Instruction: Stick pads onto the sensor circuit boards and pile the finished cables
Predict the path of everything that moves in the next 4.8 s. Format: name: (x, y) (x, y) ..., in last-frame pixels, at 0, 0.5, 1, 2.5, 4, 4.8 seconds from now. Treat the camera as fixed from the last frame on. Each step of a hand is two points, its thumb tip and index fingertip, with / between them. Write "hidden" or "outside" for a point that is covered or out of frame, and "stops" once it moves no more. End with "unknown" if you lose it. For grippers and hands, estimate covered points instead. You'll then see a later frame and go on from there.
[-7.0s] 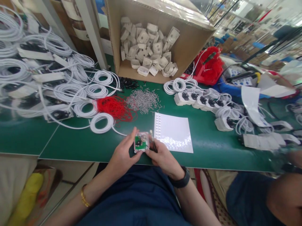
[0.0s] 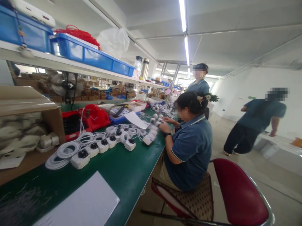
metal tweezers: hidden hidden (107, 195) (77, 203) outside outside
white sheet of adhesive pads: (83, 204) (83, 204) (83, 204) outside outside outside

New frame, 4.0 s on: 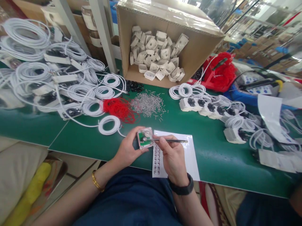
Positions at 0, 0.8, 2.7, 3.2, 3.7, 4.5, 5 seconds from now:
metal tweezers: (168, 140) (167, 140) (160, 138) (157, 143) (158, 143) (155, 144) (179, 145)
left hand: (148, 149)/(144, 129) (147, 148)/(143, 129) (146, 151)/(138, 128) (141, 145)/(141, 128) (142, 148)/(140, 127) (146, 150)/(143, 133) (146, 150)/(141, 131)
right hand: (160, 138)/(162, 139) (159, 138)/(160, 139) (153, 141)/(147, 138) (148, 146)/(147, 137) (148, 148)/(146, 136) (150, 148)/(145, 137) (187, 139)/(170, 147)

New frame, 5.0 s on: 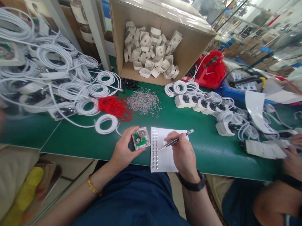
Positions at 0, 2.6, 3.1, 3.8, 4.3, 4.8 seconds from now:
sensor housing with green circuit board and white cable: (141, 138) (153, 138) (141, 139) (141, 142) (143, 144) (143, 146)
metal tweezers: (176, 140) hidden (152, 140) (155, 137) stops
right hand: (183, 134)/(167, 142) (159, 142)/(157, 135) (147, 143)/(142, 134) (148, 146)/(146, 133) (153, 149)/(147, 129) (152, 145)/(148, 131)

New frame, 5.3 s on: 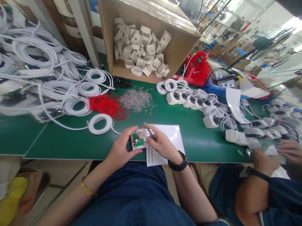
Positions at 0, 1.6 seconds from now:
metal tweezers: (151, 132) (176, 135)
left hand: (140, 150)/(136, 128) (158, 143)/(166, 135)
right hand: (147, 139)/(144, 124) (166, 177)/(162, 178)

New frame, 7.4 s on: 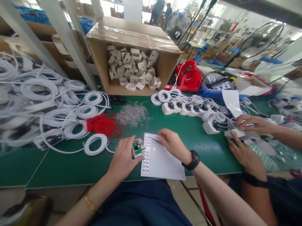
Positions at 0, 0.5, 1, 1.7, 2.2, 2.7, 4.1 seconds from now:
sensor housing with green circuit board and white cable: (137, 148) (135, 144) (134, 142) (138, 149) (133, 157) (130, 156) (109, 158)
white plastic sensor cover: hidden hidden (140, 83) (192, 133) (171, 141) (145, 151) (128, 150)
left hand: (141, 156)/(136, 136) (139, 156)/(136, 140) (140, 155)/(137, 140) (140, 153)/(129, 135) (146, 162)/(136, 142) (145, 156)/(139, 142) (126, 144)/(130, 141)
right hand: (159, 137)/(158, 137) (142, 94)/(146, 93) (138, 84)/(144, 83) (196, 134)/(195, 125) (179, 134)/(165, 131) (146, 148)/(141, 141) (127, 157)/(129, 148)

